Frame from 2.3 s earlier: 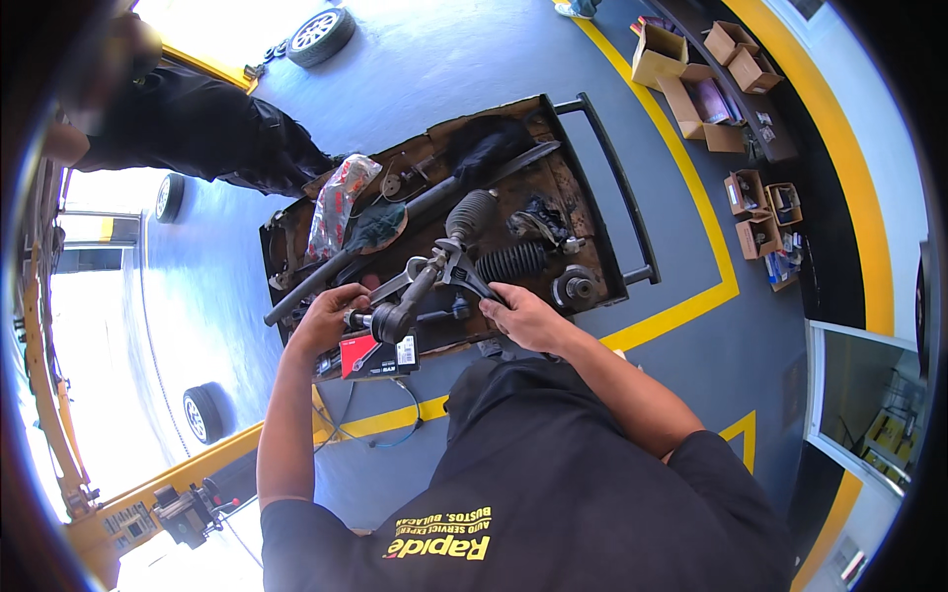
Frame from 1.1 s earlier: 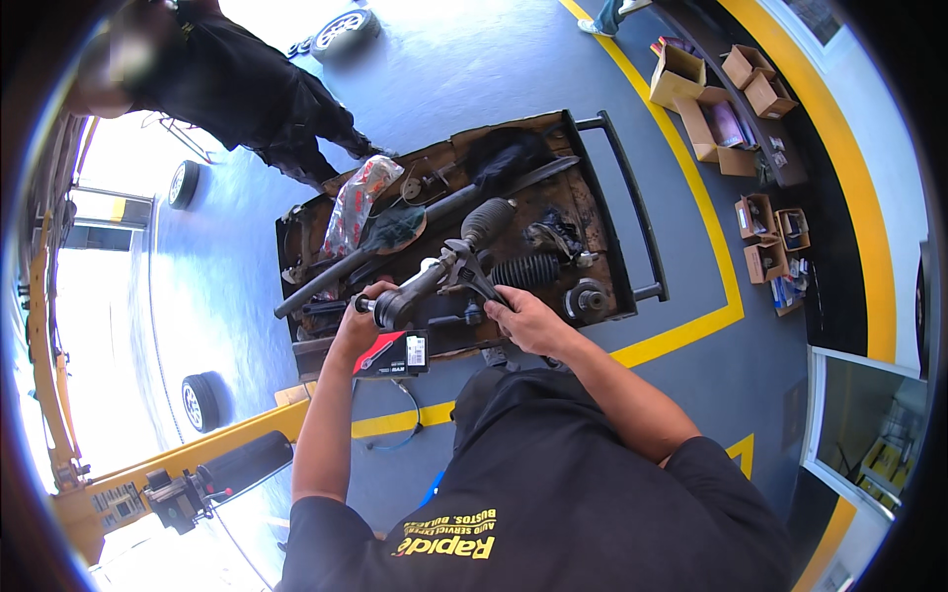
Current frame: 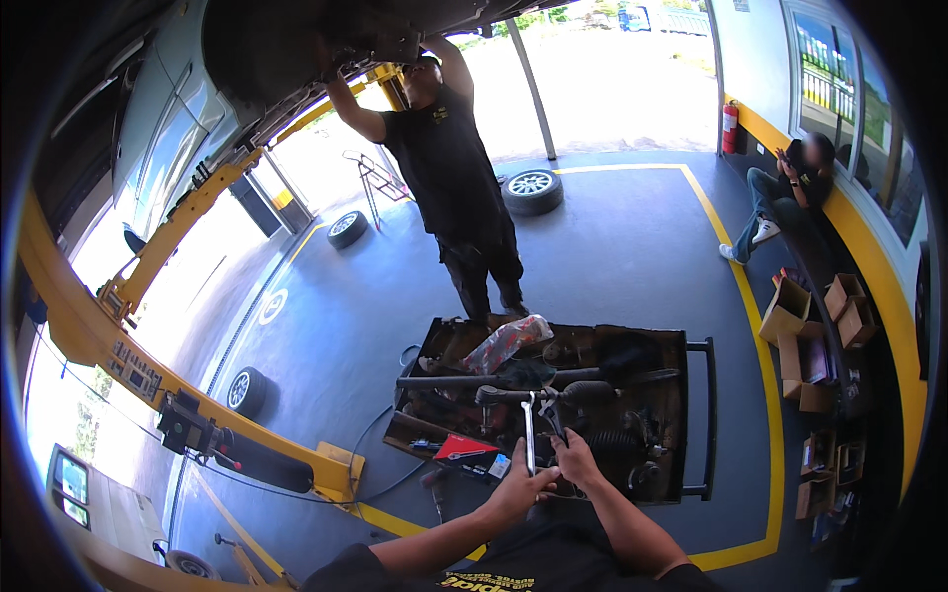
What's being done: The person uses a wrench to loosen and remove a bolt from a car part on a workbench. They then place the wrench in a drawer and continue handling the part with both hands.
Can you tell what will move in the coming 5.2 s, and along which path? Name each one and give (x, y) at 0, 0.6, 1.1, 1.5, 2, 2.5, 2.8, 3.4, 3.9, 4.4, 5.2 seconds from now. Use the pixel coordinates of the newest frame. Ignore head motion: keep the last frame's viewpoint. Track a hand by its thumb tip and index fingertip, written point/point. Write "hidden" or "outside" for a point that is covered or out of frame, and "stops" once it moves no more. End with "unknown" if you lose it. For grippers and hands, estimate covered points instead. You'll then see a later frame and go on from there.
tie rod with black rubber boot: (581, 392) (588, 406) (597, 420) (600, 389) (600, 404) (598, 410) (599, 387) (595, 422) (598, 393) (593, 417) (602, 388)
metal outer tie rod end: (501, 395) (519, 427) (533, 450) (521, 374) (512, 397) (505, 418) (511, 366) (496, 452) (515, 365) (495, 436) (515, 359)
silver combination wrench: (530, 437) (566, 383) (526, 423) (528, 436) (578, 399) (500, 405) (524, 433) (506, 402) (518, 419) (534, 397) (538, 420)
black adjustable wrench: (555, 423) (565, 446) (586, 461) (574, 417) (562, 439) (577, 445) (569, 414) (568, 462) (572, 417) (559, 453) (563, 410)
left hand: (557, 466)/(544, 453) (568, 396)/(559, 383) (502, 392)/(505, 410) (521, 477)/(518, 476) (586, 395)/(571, 385) (476, 394)/(472, 410) (522, 476)/(515, 472) (499, 344)/(492, 345) (501, 446)/(504, 464) (553, 370)/(537, 356) (541, 481)/(534, 460)
right hand: (554, 434)/(555, 434) (562, 455)/(566, 453) (583, 471)/(581, 478) (568, 432)/(565, 440) (562, 448)/(562, 444) (572, 459)/(567, 465) (563, 427)/(562, 427) (570, 474)/(571, 476) (567, 433)/(562, 435) (560, 465)/(559, 465) (561, 423)/(561, 423)

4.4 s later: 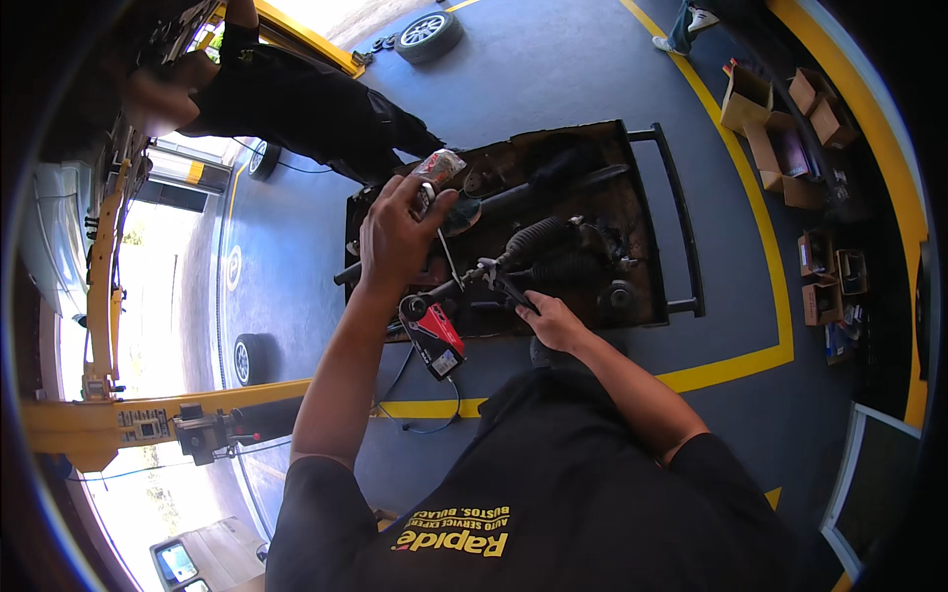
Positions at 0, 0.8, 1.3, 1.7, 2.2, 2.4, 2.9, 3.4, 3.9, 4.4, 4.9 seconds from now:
tie rod with black rubber boot: (530, 243) (530, 207) (542, 241) (538, 209) (533, 231) (543, 236) (536, 208) (540, 244) (537, 211) (538, 246) (540, 213)
metal outer tie rod end: (427, 300) (414, 209) (435, 295) (422, 209) (433, 264) (438, 288) (417, 208) (438, 308) (415, 212) (439, 307) (424, 221)
silver combination wrench: (443, 244) (457, 269) (433, 244) (446, 268) (476, 228) (446, 210) (439, 275) (441, 241) (439, 269) (442, 232) (449, 274)
black adjustable wrench: (514, 292) (499, 243) (525, 290) (512, 243) (516, 279) (527, 287) (510, 242) (527, 296) (512, 242) (530, 296) (521, 247)
left hand: (450, 207)/(431, 197) (484, 338)/(470, 316) (402, 195)/(400, 208) (430, 314)/(438, 324) (494, 226)/(469, 217) (425, 136)/(421, 148) (433, 319)/(437, 326) (424, 181)/(415, 178) (434, 312)/(434, 309) (438, 181)/(426, 183) (445, 309)/(447, 316)
right hand: (518, 306)/(519, 304) (501, 259)/(504, 258) (527, 308)/(528, 311) (511, 263)/(510, 272) (516, 291)/(516, 289) (528, 302)/(526, 306) (507, 261)/(508, 261) (531, 312)/(534, 311) (514, 262)/(514, 260) (533, 310)/(537, 308) (521, 266)/(523, 276)

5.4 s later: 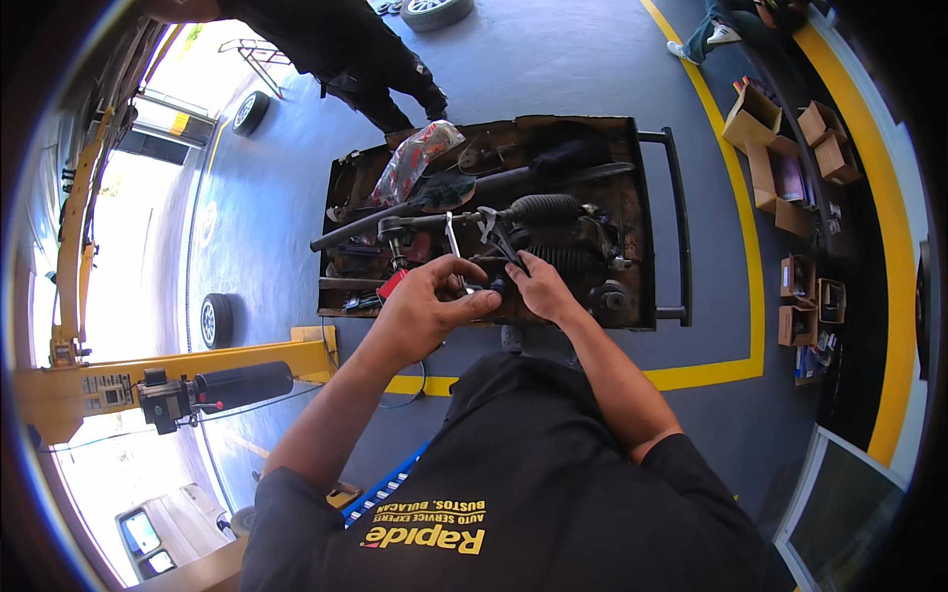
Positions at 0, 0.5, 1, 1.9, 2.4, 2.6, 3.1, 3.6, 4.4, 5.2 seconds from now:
tie rod with black rubber boot: (535, 212) (545, 223) (548, 188) (549, 197) (544, 207) (553, 216) (545, 192) (553, 216) (551, 216) (546, 197)
metal outer tie rod end: (410, 223) (425, 264) (426, 181) (422, 210) (435, 255) (441, 273) (415, 204) (436, 268) (440, 266) (427, 203)
silver combination wrench: (455, 253) (427, 213) (457, 252) (438, 246) (452, 201) (448, 201) (448, 264) (436, 204) (443, 208) (448, 234)
black adjustable wrench: (507, 249) (523, 272) (517, 223) (520, 235) (517, 257) (528, 272) (513, 236) (527, 269) (531, 270) (523, 231)
left hand: (494, 299)/(478, 273) (401, 164)/(401, 171) (467, 316)/(454, 295) (413, 266)/(421, 278) (464, 209)/(450, 195) (430, 133)/(421, 145) (455, 319)/(452, 322) (409, 138)/(404, 152) (428, 159)/(424, 164) (458, 277)/(454, 260)
right hand: (509, 262)/(511, 255) (524, 289)/(526, 291) (514, 240)/(515, 248) (520, 254)/(522, 255) (521, 272)/(524, 268) (531, 290)/(534, 287) (514, 249)/(519, 244) (532, 289)/(536, 287) (532, 283)/(538, 281) (524, 246)/(527, 253)

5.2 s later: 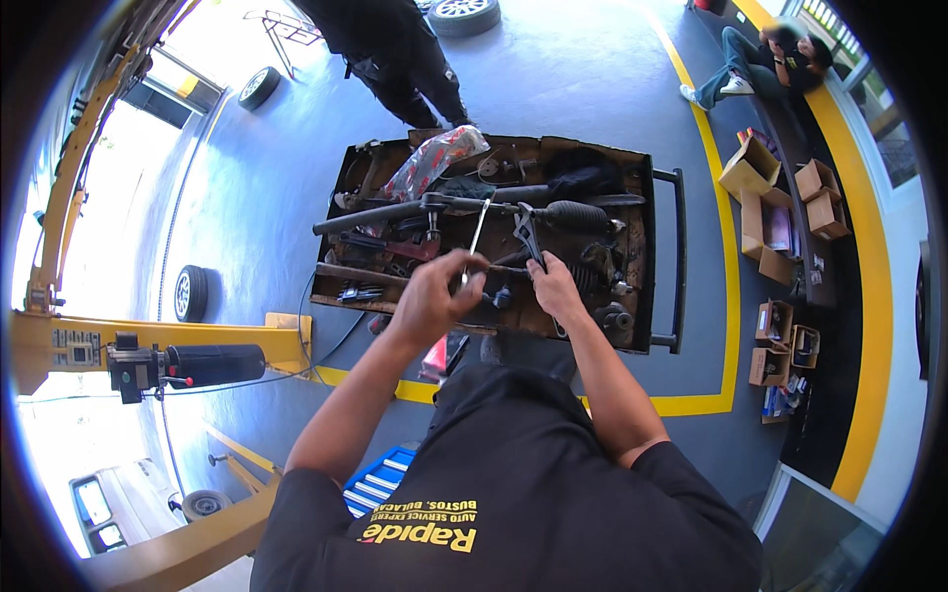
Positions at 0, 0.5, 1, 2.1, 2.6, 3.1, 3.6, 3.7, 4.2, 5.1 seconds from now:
tie rod with black rubber boot: (566, 216) (580, 237) (562, 230) (566, 230) (567, 231) (563, 231) (572, 228) (570, 224) (577, 226) (581, 224)
metal outer tie rod end: (450, 203) (467, 225) (446, 218) (474, 232) (462, 246) (449, 262) (463, 248) (458, 246) (459, 227) (501, 250)
silver combination wrench: (477, 235) (470, 209) (483, 259) (517, 308) (513, 302) (514, 302) (517, 308) (518, 312) (520, 314) (529, 333)
black adjustable wrench: (532, 246) (550, 273) (529, 261) (529, 272) (531, 268) (532, 274) (539, 270) (541, 266) stops
left hand: (482, 278)/(476, 262) (440, 175)/(438, 185) (475, 261)/(478, 244) (477, 253)/(472, 236) (480, 254)/(480, 230) (492, 250)/(483, 265) (422, 259)/(447, 234) (441, 272)/(446, 243) (449, 235)/(446, 208) (476, 252)/(485, 253)
right hand: (532, 260)/(532, 268) (546, 291)/(545, 299) (531, 278)/(535, 278) (532, 291)/(537, 291) (533, 290)/(549, 288) (531, 294)/(540, 293) (537, 289)/(538, 293) (537, 286)/(537, 292) (543, 284)/(551, 283) (545, 281)/(547, 283)

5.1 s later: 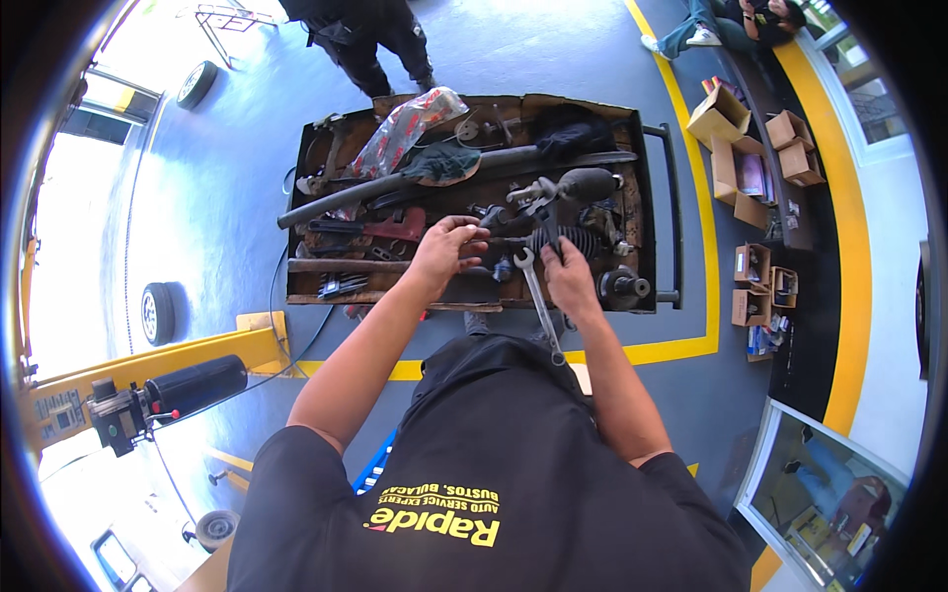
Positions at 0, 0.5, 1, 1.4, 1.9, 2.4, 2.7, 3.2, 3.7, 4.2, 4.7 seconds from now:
tie rod with black rubber boot: (578, 185) (575, 192) (570, 191) (555, 194) (533, 209) (506, 200) (510, 203) (521, 144) (553, 135) (689, 228) (757, 302)
metal outer tie rod end: (501, 221) (521, 204) (513, 223) stops
silver combination wrench: (541, 306) (539, 305) (540, 306) (539, 307) (540, 305) (546, 284) (545, 293) (542, 307) stops
black adjustable wrench: (550, 231) (538, 243) (539, 249) (540, 261) (550, 262) (498, 274) (485, 275) stops
left hand: (469, 225)/(478, 225) (524, 217)/(510, 201) (522, 211)/(506, 207) (509, 224)/(492, 212) (484, 247)/(469, 235) (450, 210)/(441, 216) (447, 246)/(439, 246) (450, 246)/(440, 237) (481, 258)/(491, 284) (573, 319)/(573, 349) (560, 301)/(558, 293)
right hand: (543, 248)/(543, 248) (537, 260)/(543, 253) (540, 268)/(544, 266) (543, 282)/(547, 279) (558, 287)/(566, 290) (515, 292)/(523, 277) (512, 206)/(487, 216) (512, 137)/(499, 143) (542, 130)/(526, 127) (713, 233)/(660, 183) (767, 314)/(734, 254)

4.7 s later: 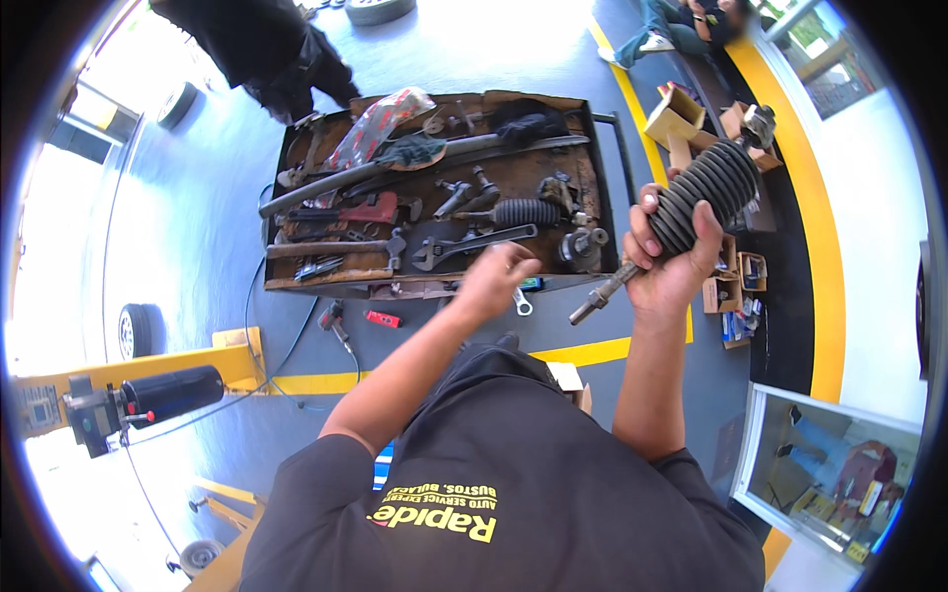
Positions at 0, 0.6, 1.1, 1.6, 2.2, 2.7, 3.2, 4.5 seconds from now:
tie rod with black rubber boot: (699, 200) (718, 229) (705, 283) (619, 551) outside outside outside outside
black adjustable wrench: (471, 244) (416, 223) (453, 269) (468, 278) hidden hidden hidden hidden
blue tool drawer with sockets and ratchets: hidden hidden hidden hidden (437, 570) (420, 566) (403, 556) outside
blue tool drawer with wrench set: hidden hidden hidden hidden (434, 533) hidden hidden (421, 468)
left hand: (525, 262)/(523, 257) (430, 235)/(424, 217) (443, 278)/(466, 267) (510, 374)/(525, 375) (446, 547)/(449, 545) (446, 512)/(449, 509) (452, 518)/(454, 525) (438, 473)/(447, 475)
right hand: (710, 203)/(669, 167) (712, 226)/(692, 196) (708, 283)/(694, 251) (604, 542)/(596, 530) outside outside outside outside

